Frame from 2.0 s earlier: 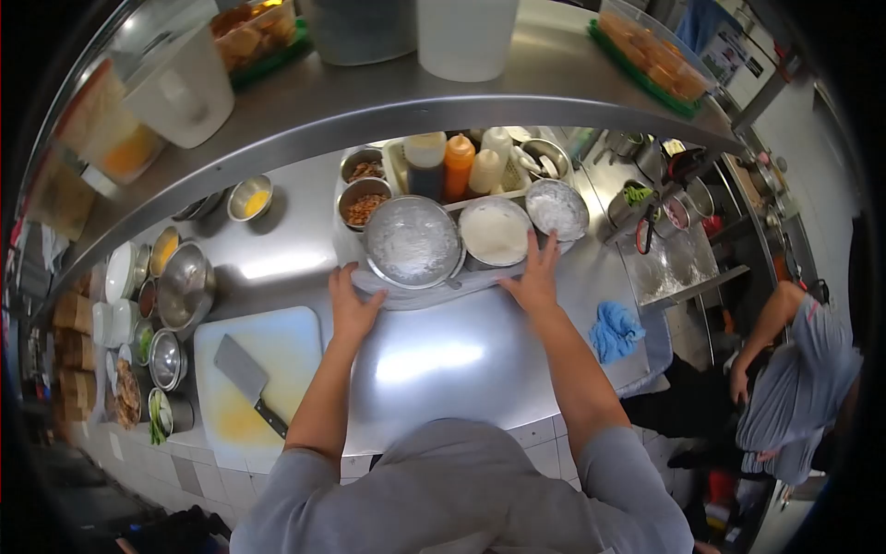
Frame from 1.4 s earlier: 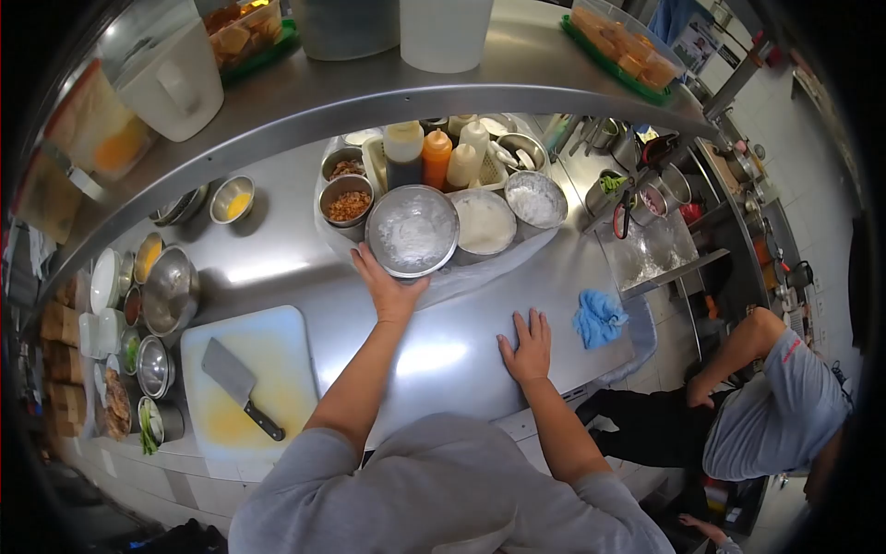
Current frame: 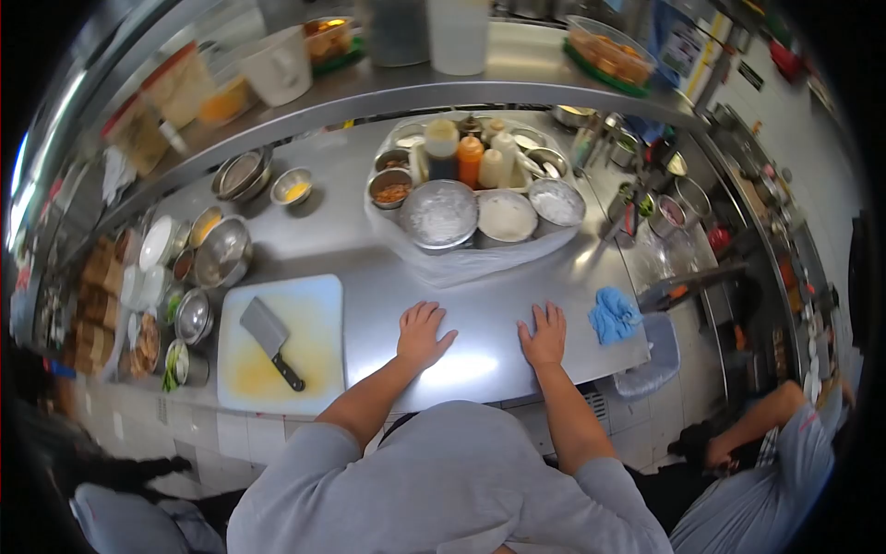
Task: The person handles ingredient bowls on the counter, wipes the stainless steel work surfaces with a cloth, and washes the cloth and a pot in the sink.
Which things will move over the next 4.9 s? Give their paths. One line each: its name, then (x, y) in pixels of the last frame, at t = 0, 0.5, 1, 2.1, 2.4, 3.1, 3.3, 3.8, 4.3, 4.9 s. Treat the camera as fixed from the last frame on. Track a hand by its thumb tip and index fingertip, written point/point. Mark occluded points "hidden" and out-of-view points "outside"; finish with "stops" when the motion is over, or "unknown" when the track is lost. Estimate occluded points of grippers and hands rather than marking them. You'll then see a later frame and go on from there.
left hand: (452, 331)/(443, 309) (446, 331)/(436, 310) (449, 331)/(440, 310) (457, 331)/(449, 309) (460, 332)/(451, 310) (459, 334)/(451, 312) (456, 333)/(448, 311) (448, 332)/(439, 310) (451, 332)/(442, 309) (403, 255)/(370, 208)
right hand: (520, 322)/(534, 303) (520, 339)/(530, 321) (525, 338)/(534, 322) (529, 337)/(541, 322) (532, 339)/(543, 323) (531, 340)/(540, 325) (527, 340)/(538, 323) (520, 341)/(529, 324) (527, 337)/(537, 322) (489, 305)/(513, 265)

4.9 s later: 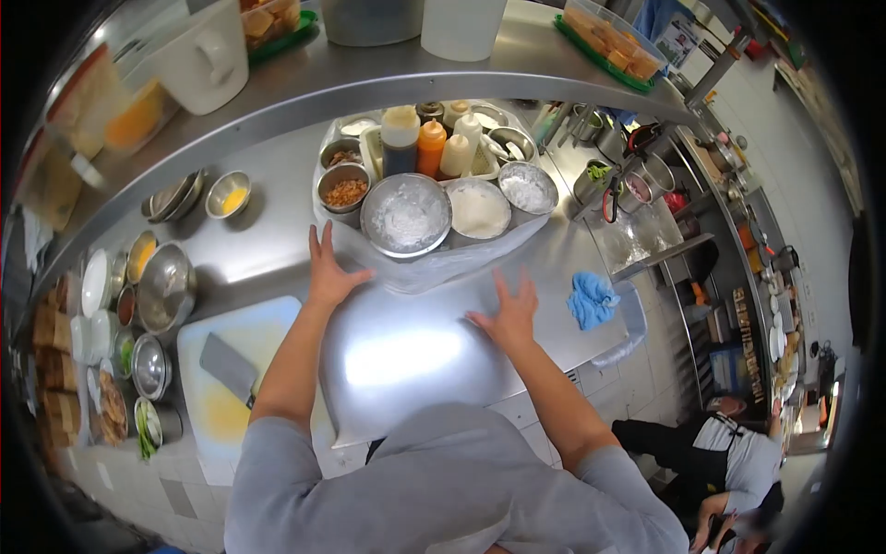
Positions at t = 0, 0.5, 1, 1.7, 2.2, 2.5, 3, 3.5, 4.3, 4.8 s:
blue wiping cloth: (592, 299) (592, 299) (592, 299) (592, 299) (592, 299) (592, 299) (592, 299) (592, 299) (607, 294) (603, 242)
left hand: (371, 270)/(326, 219) (417, 257)/(380, 204) (422, 244)/(389, 199) (321, 171)/(326, 174) (321, 179)/(322, 189) (326, 161)/(343, 164) (325, 204)/(325, 212) (351, 208)/(348, 211) (611, 316)/(611, 289) (606, 251)/(602, 234)
right hand: (473, 312)/(496, 268) (455, 239)/(471, 215) (465, 228)/(479, 200) unknown

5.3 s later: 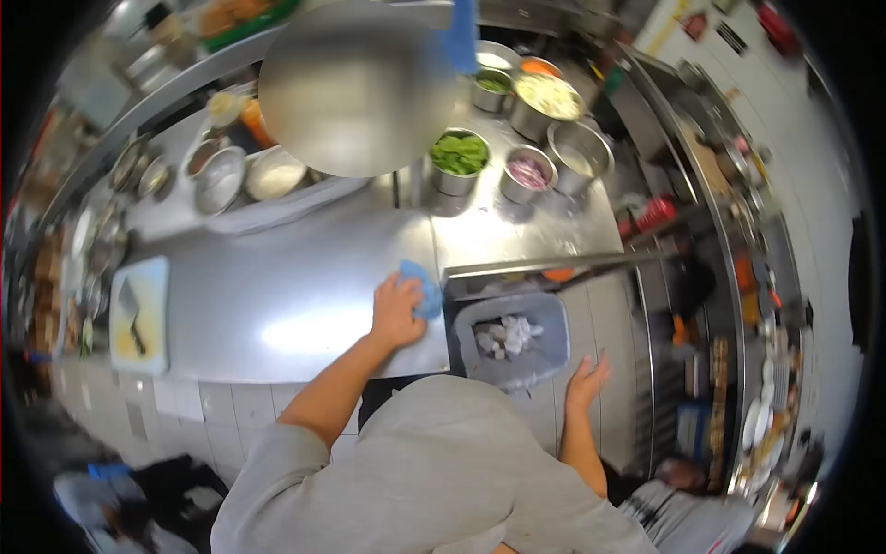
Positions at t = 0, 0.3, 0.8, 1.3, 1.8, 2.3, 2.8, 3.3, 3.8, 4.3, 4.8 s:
blue wiping cloth: (418, 291) (420, 339) (419, 342) (426, 342) (404, 365) (341, 415) (341, 415) (293, 353) (245, 321) (227, 332) (226, 355)
steel pot of green pepper pieces: (458, 158) (458, 158) (458, 158) (467, 178) (468, 207) (307, 377) (225, 372) (192, 351) (192, 351) (169, 336) (146, 270)
steel pot of chopped red onion: (527, 173) (527, 173) (517, 171) (528, 179) (542, 201) (317, 334) (262, 345) (273, 327) (294, 347) (218, 364) (177, 312)
left hand: (417, 313)/(421, 294) (435, 363)/(426, 346) (434, 356)/(421, 344) (434, 353)/(423, 340) (429, 364)/(414, 347) (260, 405)/(268, 378) (210, 388)/(204, 371) (261, 335)/(259, 325) (268, 354)/(274, 349) (193, 349)/(192, 342) (157, 293)/(160, 278)
right hand: (588, 355)/(605, 348) (551, 193)/(555, 168) (498, 192)/(486, 149) (507, 190)/(496, 183) (518, 230)/(502, 225) (316, 371)/(311, 374) (304, 358)/(289, 337) (312, 321)/(324, 289) (266, 276)/(262, 280) (257, 316)/(254, 291) (254, 346)/(262, 319)

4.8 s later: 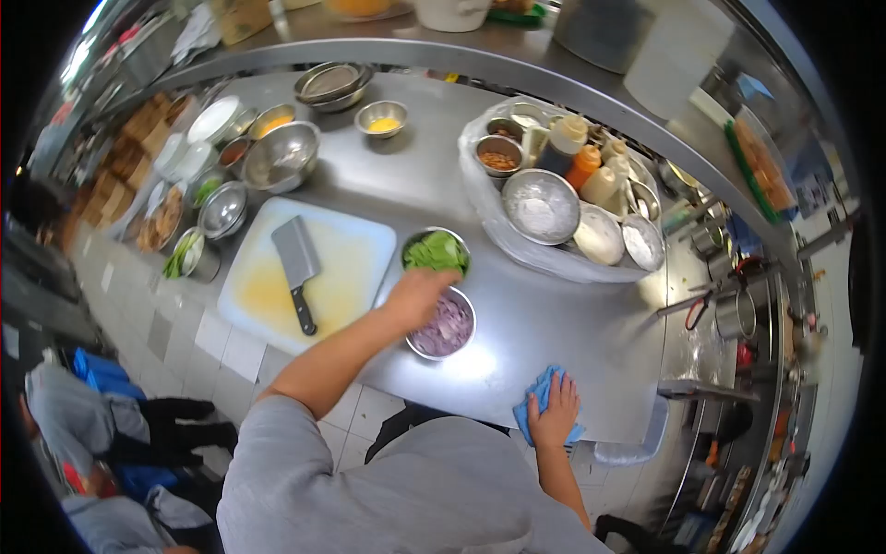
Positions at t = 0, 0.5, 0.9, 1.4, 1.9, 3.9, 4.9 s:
blue wiping cloth: (545, 407) (554, 399) (561, 398) (559, 401) (566, 404) (581, 390) (581, 390)
steel pot of green pepper pieces: (436, 256) (433, 127) (441, 125) (451, 122) (460, 119) hidden hidden
steel pot of chopped red onion: (442, 324) (423, 173) (432, 157) (432, 157) (432, 157) hidden hidden
small steel bowl of yellow egg: (382, 120) (382, 120) (385, 130) (365, 132) (359, 149) hidden (706, 341)
left hand: (436, 293)/(453, 278) (427, 144)/(434, 144) (395, 118)/(385, 109) (361, 131)/(362, 135) (341, 150)/(335, 158) (756, 356)/(751, 337) (752, 326)/(750, 324)
right hand: (533, 394)/(558, 373) (544, 390)/(563, 371) (553, 391)/(573, 371) (551, 393)/(570, 372) (556, 384)/(576, 366) (689, 515)/(684, 518) (765, 352)/(763, 346)

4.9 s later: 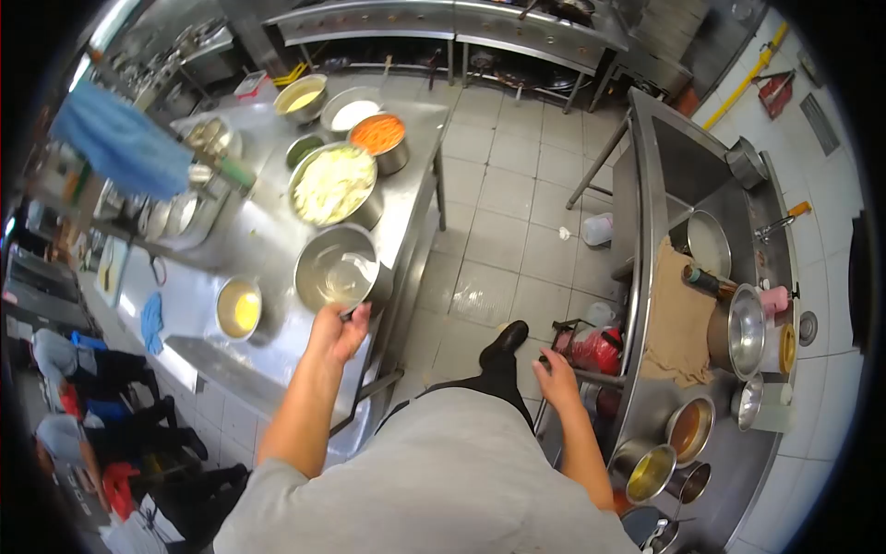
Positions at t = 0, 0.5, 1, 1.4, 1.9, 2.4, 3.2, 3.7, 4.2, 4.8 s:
empty steel pot: (341, 271) (526, 167) (663, 117) (717, 135) (577, 31) (431, 201) (305, 282) stops
steel pot of chopped cabbage: (336, 187) (336, 187) (336, 187) (336, 187) (336, 187) (336, 187) (332, 188) (356, 194) (322, 83) (257, 47)
steel pot of shredded carrots: (379, 140) (379, 140) (379, 140) (379, 140) (379, 140) (379, 140) (379, 140) (415, 84) (352, 24) (338, 20)
left hand: (349, 299)/(360, 294) (533, 181)/(538, 186) (596, 64)/(594, 68) (533, 65)/(522, 71) (514, 99)/(494, 103) (445, 201)/(431, 211) (351, 200)/(352, 207) (388, 189)/(376, 195) (359, 77)/(350, 90) (267, 48)/(272, 50)
right hand: (534, 364)/(542, 348) (580, 199)/(584, 162) (675, 132)/(675, 136) (721, 164)/(697, 146) (603, 44)/(594, 47) (505, 97)/(475, 85) (427, 100)/(405, 99) (434, 52)/(422, 52) (374, 7)/(369, 3) (348, 20)/(348, 17)

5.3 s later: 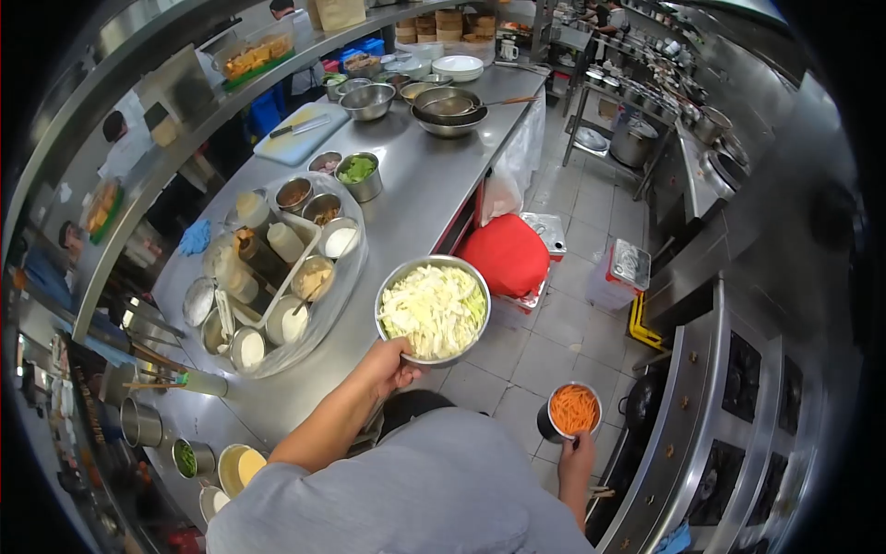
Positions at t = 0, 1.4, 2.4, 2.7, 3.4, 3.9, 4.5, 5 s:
steel pot of chopped cabbage: (432, 310) (415, 116) (351, 137) stops
steel pot of shredded carrots: (570, 411) (507, 167) (401, 134) stops
steel pot of yellow batter: (244, 470) (244, 470) (244, 470) (244, 470) (250, 477) (256, 425) (270, 413) (270, 413)
small steel pot of chopped scallions: (191, 458) (191, 458) (191, 458) (191, 458) (191, 458) (191, 458) (190, 457) (172, 429)
left hand: (409, 346)/(423, 350) (416, 127)/(409, 135) (406, 345)/(408, 351) (419, 362)/(422, 366) (267, 494)/(267, 487) (264, 456)/(272, 449) (209, 450)/(193, 457) (187, 441)/(183, 442)
right hand: (564, 437)/(574, 435) (515, 180)/(517, 175) (410, 167)/(406, 152) (411, 193)/(401, 176) (438, 303)/(425, 277) (431, 327)/(418, 305) (464, 329)/(455, 308) (404, 291)/(398, 287)

